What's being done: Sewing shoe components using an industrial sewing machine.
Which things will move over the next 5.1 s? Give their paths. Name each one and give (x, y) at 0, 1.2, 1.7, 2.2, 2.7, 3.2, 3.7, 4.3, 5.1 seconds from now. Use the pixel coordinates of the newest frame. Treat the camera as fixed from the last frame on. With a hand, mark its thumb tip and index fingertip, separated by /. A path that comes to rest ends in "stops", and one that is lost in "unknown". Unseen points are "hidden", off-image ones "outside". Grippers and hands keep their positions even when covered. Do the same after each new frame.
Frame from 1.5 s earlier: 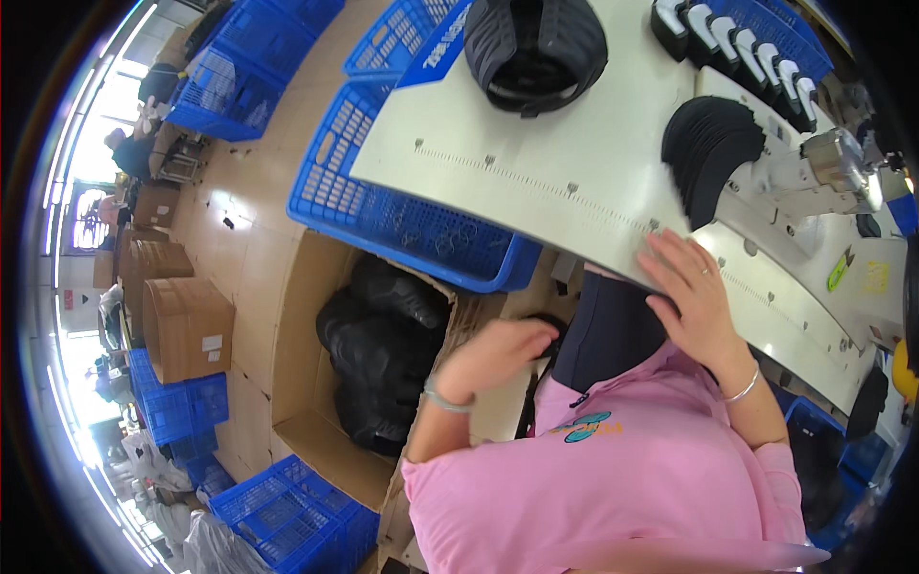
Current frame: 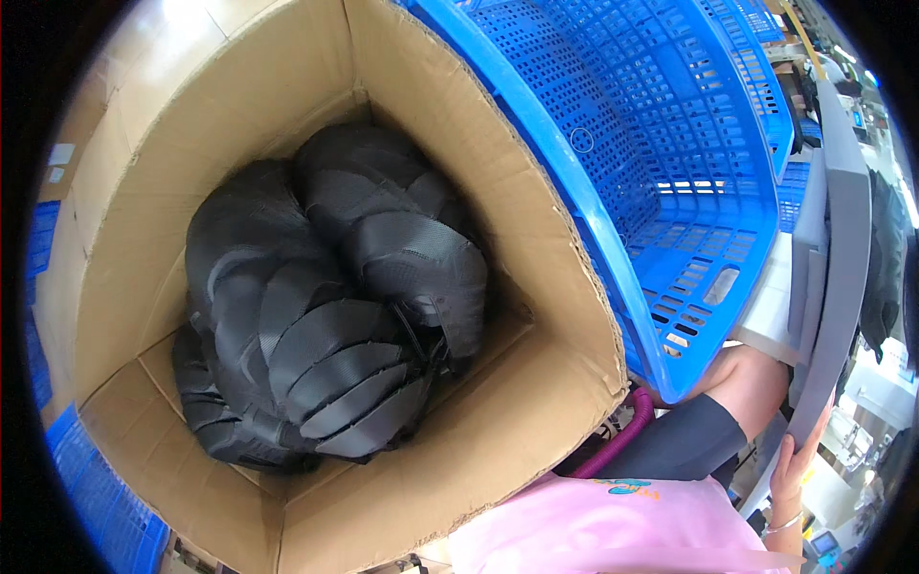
black shoe upper with toe cap: hidden (809, 554) (819, 516) (852, 520) (818, 563) outside outside (825, 551) (859, 249)
left hand: (484, 350)/(482, 349) (723, 561)/(722, 564) (739, 529)/(742, 532) (787, 479)/(825, 419) (769, 507)/(809, 454) (757, 533)/(802, 488) (754, 539)/(793, 493) (810, 467)/(834, 425) (845, 109)/(814, 94)
right hand: (794, 432)/(827, 395) (788, 497)/(767, 465) (778, 514)/(784, 475) (770, 506)/(788, 470) (753, 523)/(773, 494) (744, 531)/(762, 505) (742, 536)/(760, 507) (748, 509)/(762, 487) (747, 545)/(748, 545)

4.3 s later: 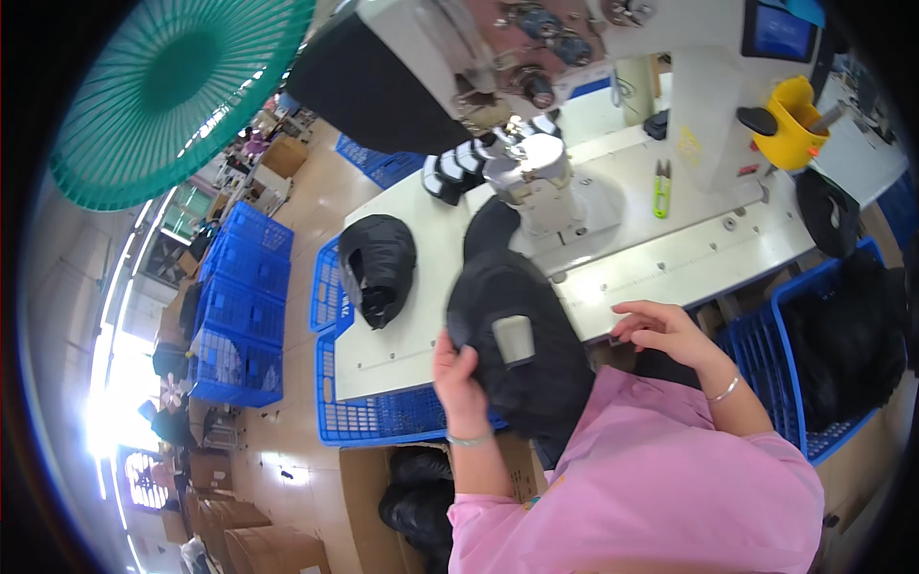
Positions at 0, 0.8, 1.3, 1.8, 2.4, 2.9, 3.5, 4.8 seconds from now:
black shoe upper with toe cap: (514, 330) (383, 293) (368, 261) (368, 220) stops
black mesh shoe upper: hidden hidden hidden (851, 265) (538, 209) (552, 204) stops
curved black toe cap strip: hidden hidden hidden hidden (471, 254) (502, 274) stops
left hand: (477, 350)/(458, 313) (336, 304)/(345, 310) (326, 284)/(333, 281) (484, 247)/(470, 215) (471, 222)/(455, 186) (532, 216)/(522, 193) (527, 205)/(524, 186) (518, 205)/(521, 185)
right hand: (635, 340)/(617, 313) (846, 206)/(850, 199) (853, 207)/(855, 203) (876, 242)/(882, 224) (594, 196)/(562, 179) (590, 198)/(558, 176) (594, 197)/(570, 179) (593, 193)/(552, 178)

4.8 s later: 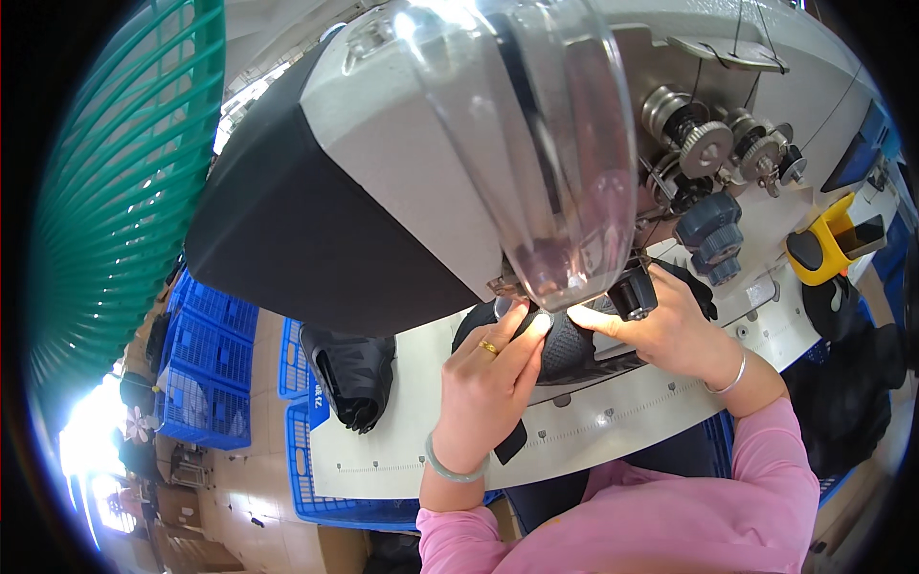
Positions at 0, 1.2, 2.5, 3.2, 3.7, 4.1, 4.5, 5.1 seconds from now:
black mesh shoe upper: (572, 344) (572, 335) (580, 336) (587, 321) (592, 327) (592, 338) (582, 308) (586, 303)
curved black toe cap strip: (510, 428) (509, 412) (532, 402) (551, 379) (577, 368) (558, 311) (586, 362) (582, 345)
left hand: (533, 346)/(539, 324) (522, 340)/(532, 317) (533, 334)/(532, 313) (499, 369)/(535, 327) (516, 359)/(543, 319) (519, 342)/(524, 312) (522, 360)/(544, 323) (526, 344)/(544, 310)
right hand: (618, 327)/(576, 315) (604, 314)/(578, 302) (582, 341)/(580, 306) (596, 316)/(600, 292) (601, 345)/(572, 315) (594, 337)/(575, 326) (595, 351)/(581, 336) (594, 333)/(576, 320)

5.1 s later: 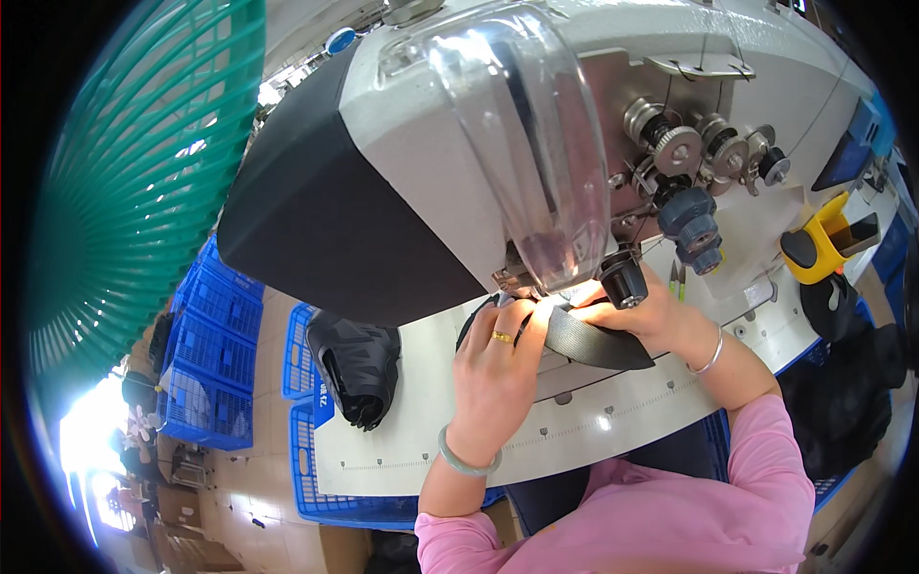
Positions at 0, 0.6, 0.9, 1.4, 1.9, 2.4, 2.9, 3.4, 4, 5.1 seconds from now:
black mesh shoe upper: (586, 301) (640, 260) (643, 259) (649, 260) (652, 263) (651, 265) (654, 271) (650, 285) stops
curved black toe cap strip: (582, 342) (577, 332) (580, 337) (576, 338) (570, 340) (571, 332) (561, 324) (569, 325) (560, 335) (575, 339)
left hand: (528, 341)/(545, 308) (531, 336)/(541, 314) (530, 340)/(546, 314) (529, 339)/(542, 314) (531, 337)/(536, 316) (525, 342)/(536, 313) (526, 329)/(531, 309) (536, 340)/(541, 321) (530, 317)/(525, 308) (530, 340)/(542, 321)
right hand: (594, 331)/(576, 318) (596, 325)/(582, 308) (605, 333)/(577, 308) (588, 338)/(566, 309) (591, 339)/(571, 319) (599, 344)/(577, 325) (582, 349)/(565, 328) (585, 357)/(567, 330) (558, 351)/(552, 320) (591, 358)/(572, 341)

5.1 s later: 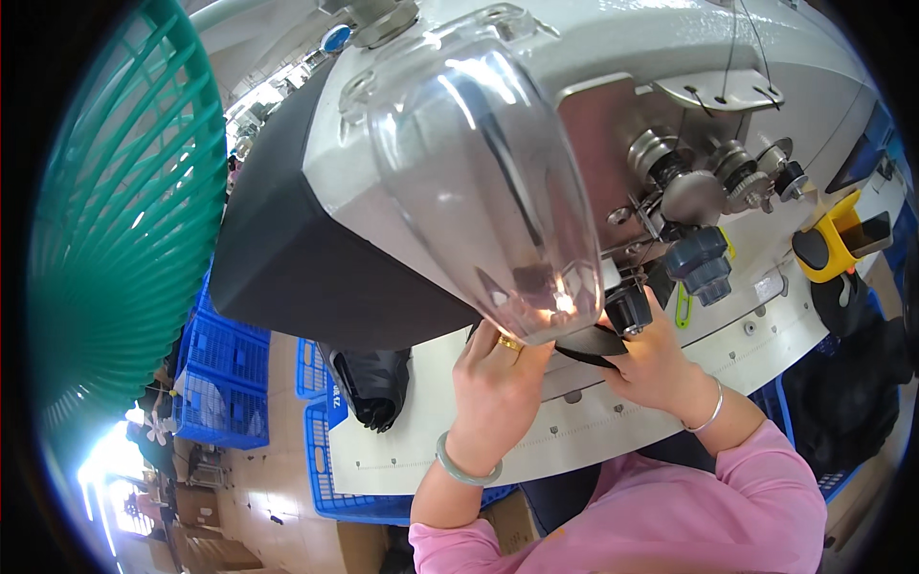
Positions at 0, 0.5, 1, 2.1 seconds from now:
left hand: (537, 346)/(549, 328) (534, 344)/(548, 326) (540, 321)/(536, 312) (529, 344)/(545, 322)
right hand: (600, 361)/(579, 346) (596, 360)/(575, 342) (572, 361)/(556, 336) (591, 359)/(563, 347)

